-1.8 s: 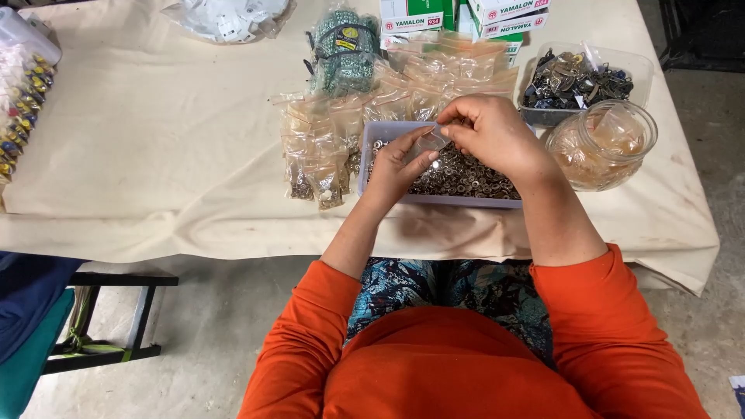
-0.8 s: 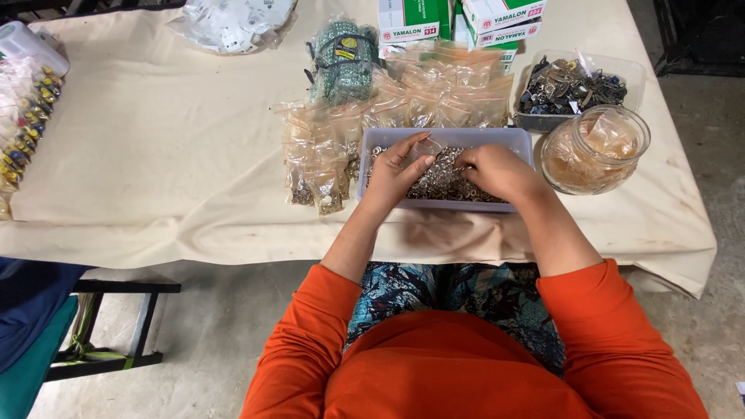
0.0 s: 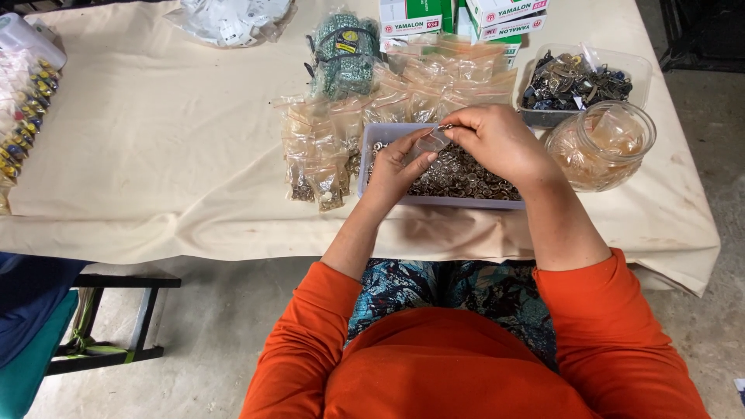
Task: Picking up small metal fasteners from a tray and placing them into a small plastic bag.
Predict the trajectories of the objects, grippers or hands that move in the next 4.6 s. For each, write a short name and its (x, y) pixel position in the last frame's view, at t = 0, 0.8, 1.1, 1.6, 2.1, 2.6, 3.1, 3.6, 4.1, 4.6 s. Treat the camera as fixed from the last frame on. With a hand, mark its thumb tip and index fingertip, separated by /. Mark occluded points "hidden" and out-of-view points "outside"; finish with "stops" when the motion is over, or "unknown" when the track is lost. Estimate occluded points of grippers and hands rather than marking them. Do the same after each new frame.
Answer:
small metal snap fastener: hidden hidden hidden hidden hidden hidden hidden hidden (456, 127) (439, 129)
right hand: (453, 134)/(445, 128) (448, 136)/(443, 129) (443, 132)/(436, 126) (458, 184)/(460, 160) (471, 145)/(461, 141) (446, 138)/(434, 136) (439, 127)/(427, 128) (471, 190)/(461, 168) (465, 137)/(458, 135) (449, 137)/(437, 128)

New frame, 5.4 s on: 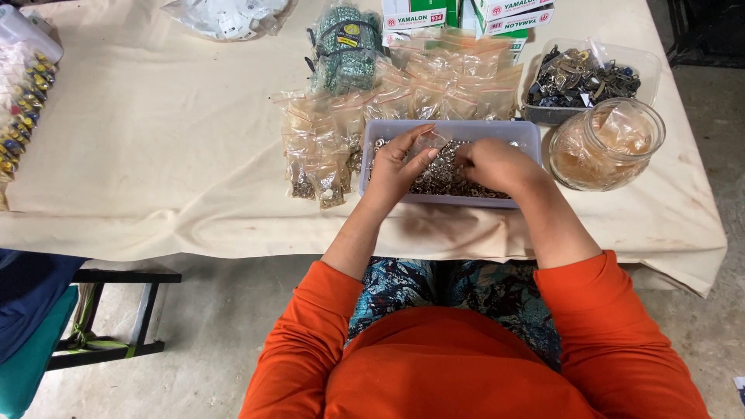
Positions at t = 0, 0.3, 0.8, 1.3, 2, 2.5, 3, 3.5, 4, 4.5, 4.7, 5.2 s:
small clear zip bag: (427, 143) (429, 143) (429, 143) (429, 143) (457, 173) (439, 203) (445, 224) (274, 158) (280, 118) (275, 121) (278, 115) (281, 129)
small metal snap fastener: hidden (461, 138) (444, 126) hidden hidden hidden hidden hidden hidden hidden hidden hidden
left hand: (438, 152)/(434, 126) (439, 154)/(435, 128) (440, 154)/(436, 128) (438, 153)/(436, 127) (460, 195)/(464, 177) (450, 219)/(452, 204) (448, 228)/(458, 226) (270, 155)/(279, 149) (272, 133)/(272, 121) (265, 133)/(243, 116) (275, 134)/(249, 114) (261, 127)/(224, 112)
right hand: (463, 175)/(460, 168) (466, 147)/(463, 146) (447, 136)/(443, 125) (446, 127)/(438, 125) (462, 167)/(457, 144) (454, 230)/(453, 201) (467, 235)/(464, 235) (489, 260)/(481, 259) (489, 258)/(481, 258) (629, 142)/(646, 127) (638, 112)/(651, 96) (701, 106)/(709, 100)

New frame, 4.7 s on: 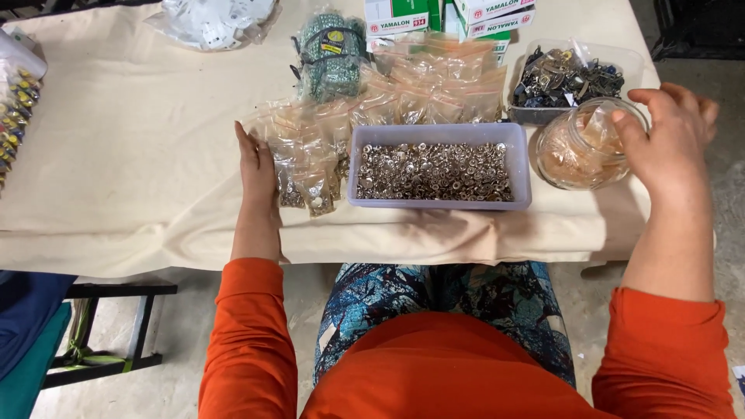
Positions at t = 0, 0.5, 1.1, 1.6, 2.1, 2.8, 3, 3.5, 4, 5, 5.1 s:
small clear zip bag: hidden (638, 116) (464, 217) (472, 207) (470, 198) (459, 194) (453, 195) (431, 208) (436, 207) (456, 263) (454, 270)
left hand: (262, 144)/(234, 125) (246, 139)/(208, 125) (448, 239)/(442, 184) (445, 217)/(448, 225) (442, 225)/(443, 234) (424, 212)/(438, 205) (433, 213)/(440, 192) (418, 199)/(429, 207) (439, 210)/(442, 196) (458, 280)/(467, 245) (457, 291)/(467, 253)
right hand: (620, 113)/(632, 97) (680, 106)/(687, 100) (495, 197)/(500, 191) (506, 188)/(510, 187) (481, 205)/(477, 206) (447, 225)/(446, 227) (447, 230)/(456, 237) (452, 230)/(456, 239) (483, 220)/(482, 199) (466, 277)/(462, 282) (461, 282)/(450, 289)

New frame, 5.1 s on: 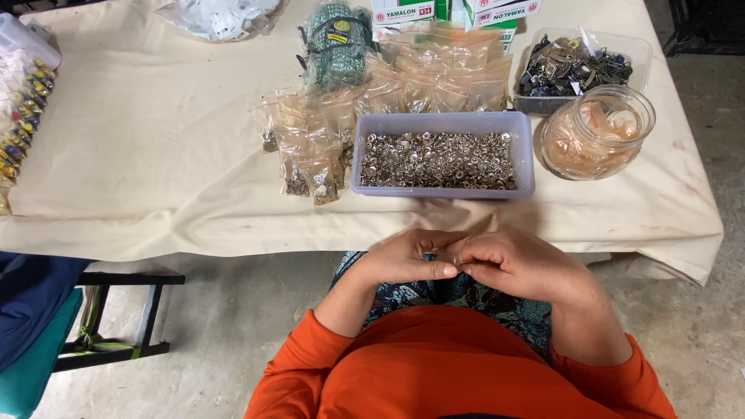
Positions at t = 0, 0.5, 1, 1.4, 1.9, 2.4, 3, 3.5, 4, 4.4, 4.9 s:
small clear zip bag: (454, 253) (439, 255) (432, 273) (428, 268) (409, 173) (439, 138) stops
small metal snap fastener: hidden hidden hidden hidden hidden hidden hidden hidden (471, 137) (489, 113) (465, 122)
left hand: (456, 272)/(468, 237) (439, 276)/(453, 244) (424, 296)/(444, 260) (419, 291)/(440, 255) (420, 201)/(413, 153) (449, 157)/(439, 119) stops
right hand: (461, 264)/(449, 272) (458, 258)/(440, 260) (371, 183)/(364, 161) (379, 179)/(379, 168) (461, 163)/(459, 160) (471, 148)/(464, 142) (461, 133)/(450, 124) (452, 164)/(453, 154) (470, 143)/(463, 138) (487, 121)/(483, 110) (465, 126)/(456, 114)

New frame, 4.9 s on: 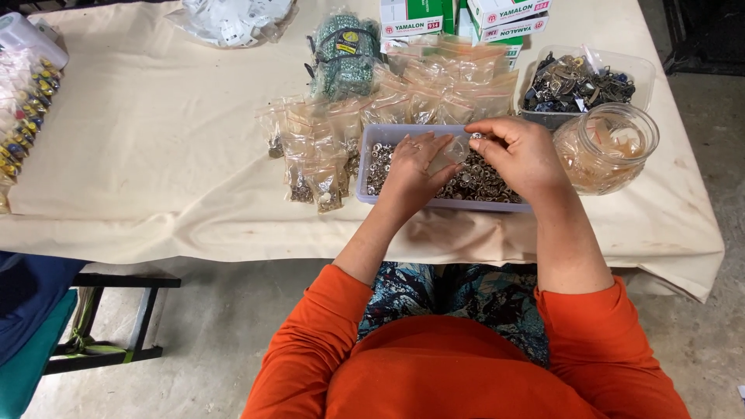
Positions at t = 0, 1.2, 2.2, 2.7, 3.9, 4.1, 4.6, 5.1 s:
small metal snap fastener: hidden hidden hidden hidden (481, 152) (485, 142) (466, 144) hidden
right hand: (476, 140)/(468, 128) (468, 185)/(464, 169) (489, 146)/(483, 139) (478, 146)/(470, 141) (489, 156)/(484, 146) (489, 154)/(486, 145) (472, 143)/(468, 142) (483, 149)/(476, 144)

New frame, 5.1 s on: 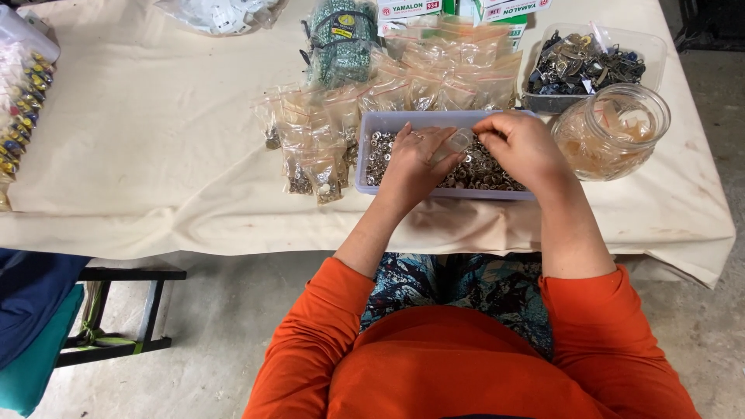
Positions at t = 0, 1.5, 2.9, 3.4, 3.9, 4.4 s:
right hand: (485, 136)/(477, 130) (471, 140)/(467, 134) (469, 133)/(465, 127) (473, 130)/(466, 126) (476, 182)/(472, 159) (484, 142)/(477, 133)

